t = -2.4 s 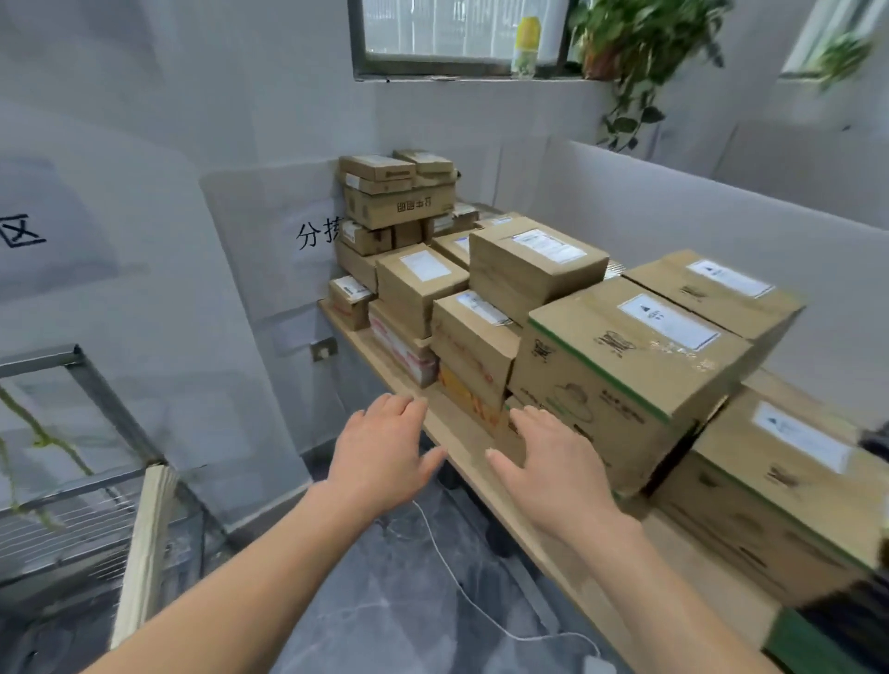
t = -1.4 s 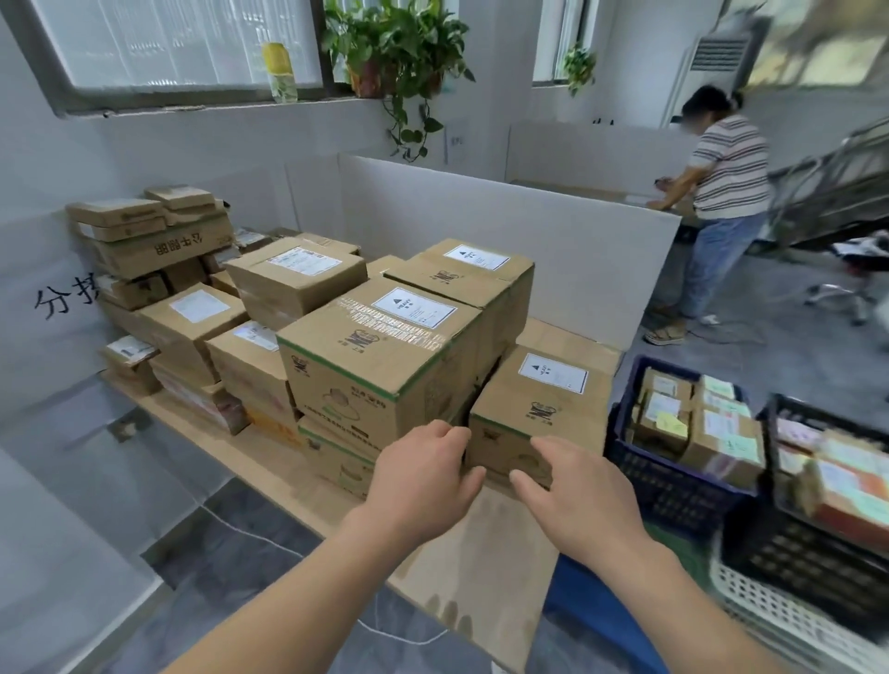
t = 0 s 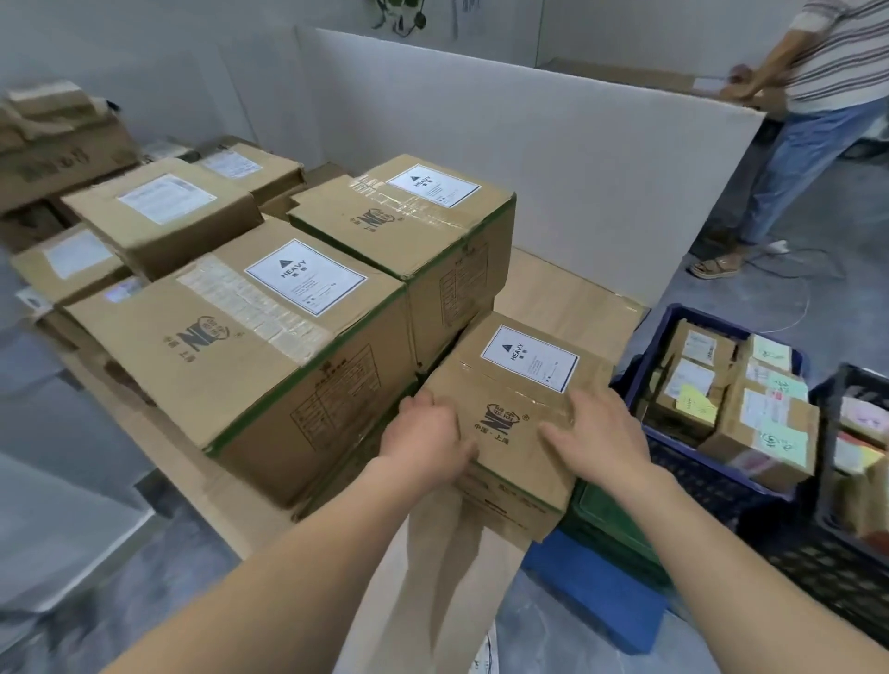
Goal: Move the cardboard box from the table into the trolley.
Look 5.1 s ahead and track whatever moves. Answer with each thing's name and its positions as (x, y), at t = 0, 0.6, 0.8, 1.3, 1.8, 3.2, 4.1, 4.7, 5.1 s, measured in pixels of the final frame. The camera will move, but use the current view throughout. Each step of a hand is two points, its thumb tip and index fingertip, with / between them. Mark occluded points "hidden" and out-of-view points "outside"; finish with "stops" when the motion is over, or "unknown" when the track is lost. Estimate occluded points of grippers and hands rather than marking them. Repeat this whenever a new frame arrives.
cardboard box with HEAVY label: (511, 410) (506, 447) (487, 493) (396, 661) outside outside outside outside outside
left hand: (475, 435)/(447, 412) (473, 470)/(443, 446) (454, 524)/(425, 489) outside/(298, 649) outside outside outside outside outside
right hand: (541, 420)/(555, 398) (531, 419)/(556, 390) (524, 460)/(553, 437) (443, 608)/(479, 563) outside outside outside outside outside

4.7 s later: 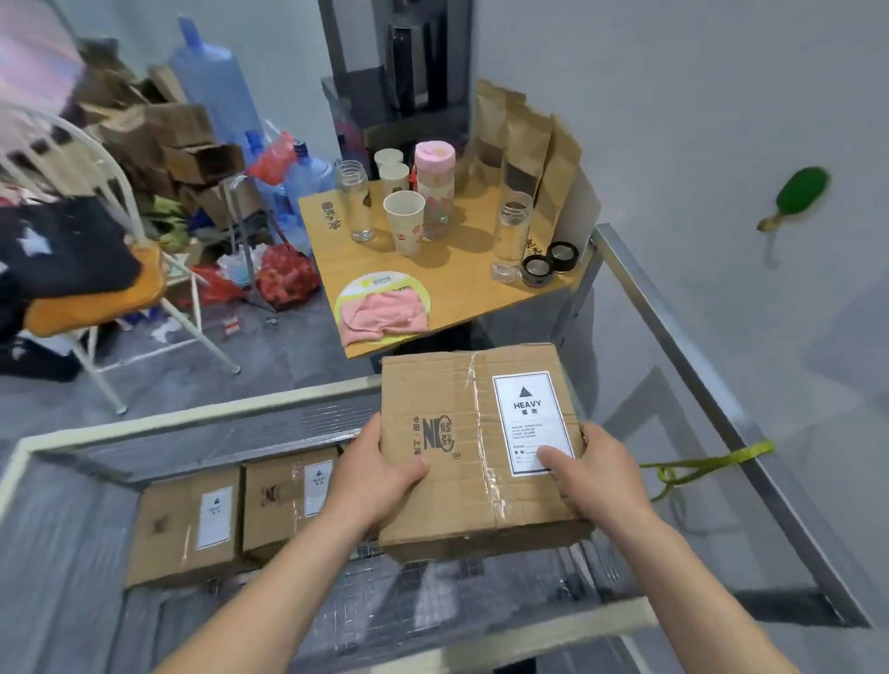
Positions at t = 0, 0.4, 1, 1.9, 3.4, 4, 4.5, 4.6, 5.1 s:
cardboard box with HEAVY label: (481, 447) (492, 452) (504, 492) (488, 464) stops
left hand: (426, 465)/(411, 426) (455, 481)/(428, 444) (465, 522)/(437, 480) (455, 490)/(443, 470) (432, 462)/(426, 424) (487, 561)/(484, 483) outside outside outside
right hand: (545, 446)/(559, 436) (547, 460)/(560, 450) (545, 508)/(557, 494) (518, 474)/(531, 461) (484, 476)/(508, 443) (546, 576)/(573, 570) outside outside unknown

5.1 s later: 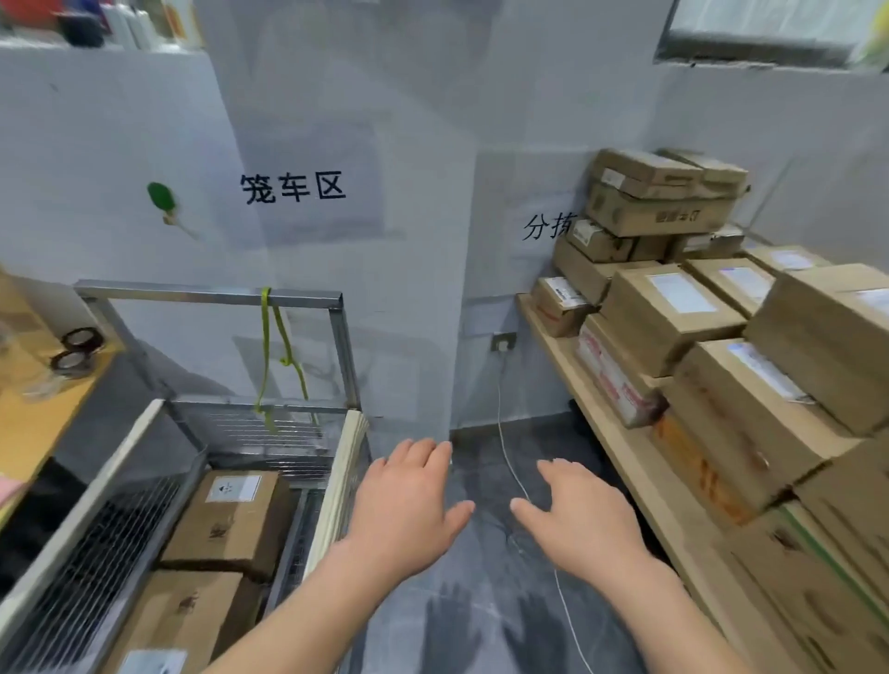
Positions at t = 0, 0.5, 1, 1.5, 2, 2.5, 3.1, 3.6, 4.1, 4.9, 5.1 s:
cardboard box with HEAVY label: (861, 514) (861, 514) (861, 514) (861, 514) outside outside outside hidden outside outside outside
left hand: (473, 493)/(449, 432) (613, 537)/(570, 467) outside/(851, 525) outside outside outside outside outside outside outside outside
right hand: (516, 489)/(538, 457) (654, 544)/(671, 526) outside outside outside outside outside unknown

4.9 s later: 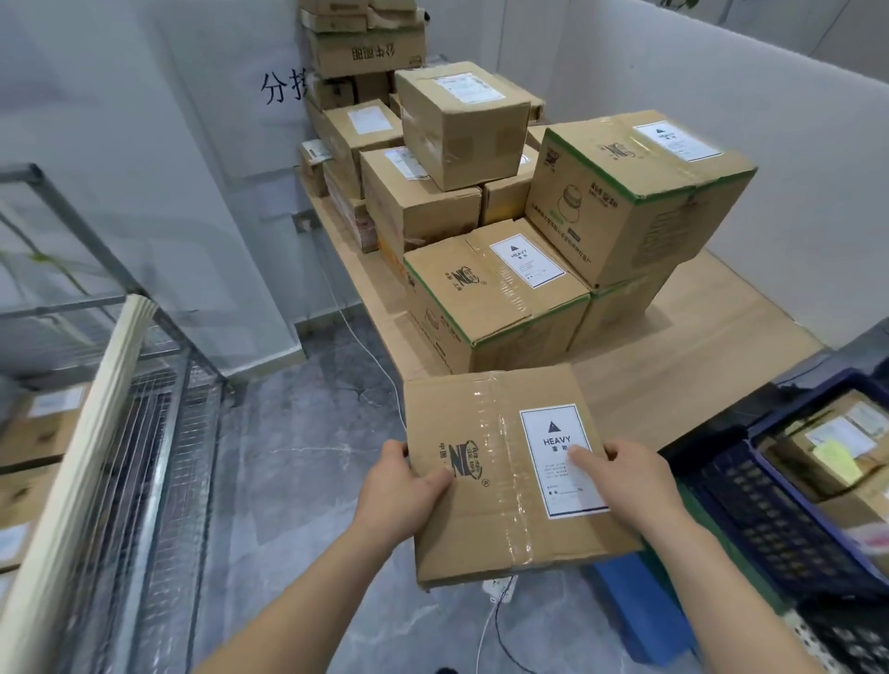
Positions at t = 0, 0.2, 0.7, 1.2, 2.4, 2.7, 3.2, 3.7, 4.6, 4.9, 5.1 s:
cardboard box with HEAVY label: (514, 470) (494, 483) (349, 511) (44, 536) outside outside outside outside outside outside outside
left hand: (446, 467)/(420, 453) (424, 478)/(394, 470) (227, 544)/(192, 540) outside outside outside outside outside outside outside outside
right hand: (573, 446)/(583, 469) (553, 455)/(582, 478) (374, 486)/(399, 507) outside/(35, 498) outside outside outside outside outside outside outside

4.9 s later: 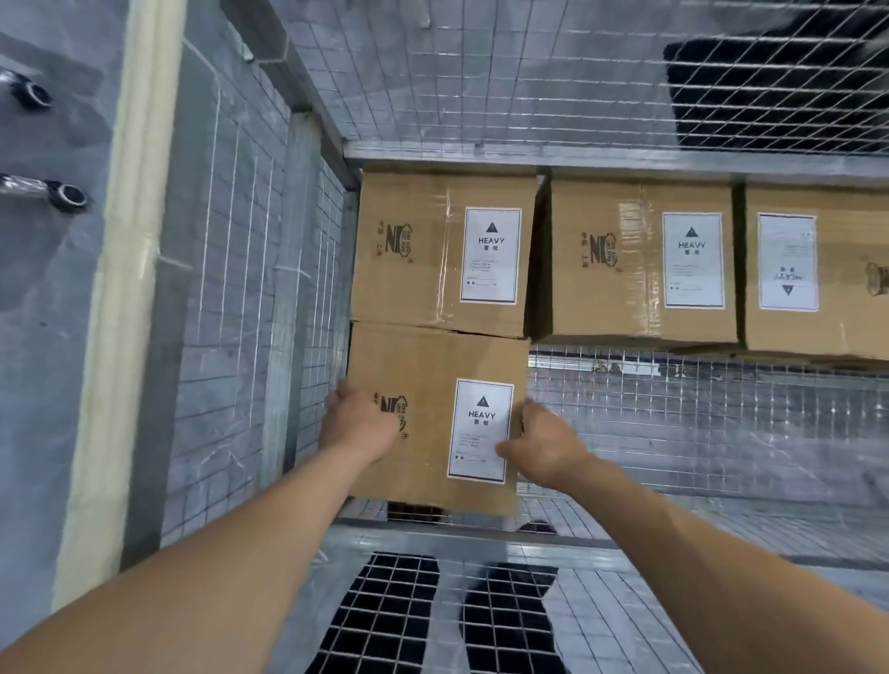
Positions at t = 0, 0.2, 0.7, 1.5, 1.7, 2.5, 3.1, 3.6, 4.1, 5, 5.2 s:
cardboard box with HEAVY label: (435, 417) (469, 443) stops
left hand: (383, 423)/(339, 371) (408, 412)/(370, 379) (862, 549)/(719, 364) unknown
right hand: (501, 443)/(510, 421) (528, 435)/(534, 402) outside unknown

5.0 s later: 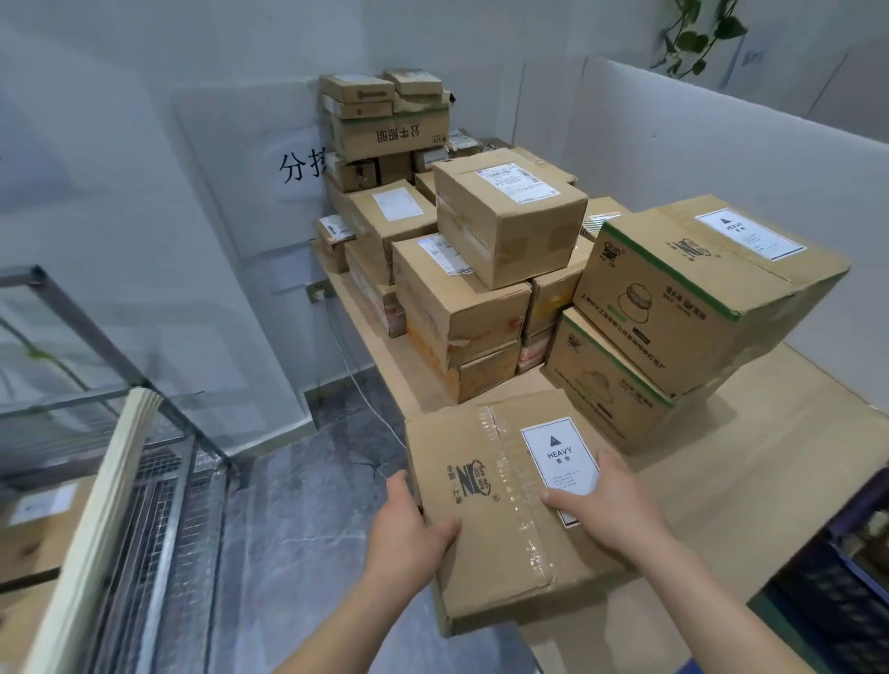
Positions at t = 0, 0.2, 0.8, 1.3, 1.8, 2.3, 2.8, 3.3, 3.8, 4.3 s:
cardboard box with HEAVY label: (514, 500) (484, 512) (170, 530) outside outside outside outside outside outside outside
left hand: (454, 510)/(412, 469) (416, 525)/(390, 501) (83, 566)/(41, 562) outside outside outside outside outside outside outside
right hand: (540, 494)/(582, 470) (523, 499)/(554, 487) (226, 505)/(252, 482) outside outside outside outside outside outside outside

